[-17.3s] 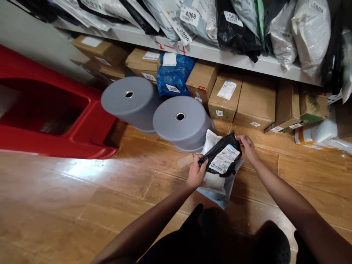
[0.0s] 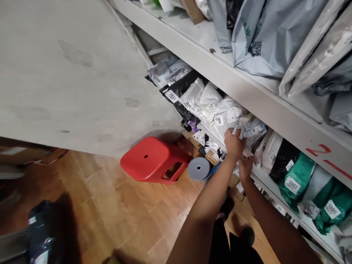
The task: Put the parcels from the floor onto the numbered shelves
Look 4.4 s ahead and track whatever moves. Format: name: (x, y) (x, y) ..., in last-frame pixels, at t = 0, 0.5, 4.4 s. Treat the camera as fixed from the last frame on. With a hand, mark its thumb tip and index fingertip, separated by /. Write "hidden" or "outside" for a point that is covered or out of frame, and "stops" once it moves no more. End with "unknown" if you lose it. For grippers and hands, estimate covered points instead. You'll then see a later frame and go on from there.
small grey-white labelled parcel: (252, 130) (244, 129) hidden
left hand: (245, 138)/(241, 130) (241, 135)/(233, 126) outside
right hand: (239, 156)/(248, 157) (245, 165)/(249, 159) outside

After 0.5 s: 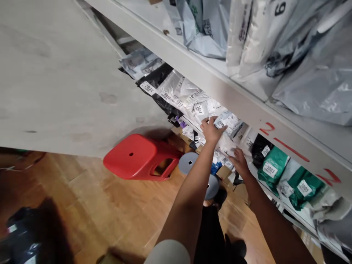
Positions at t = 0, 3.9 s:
left hand: (224, 128)/(215, 118) outside
right hand: (228, 156)/(233, 150) (337, 237)/outside

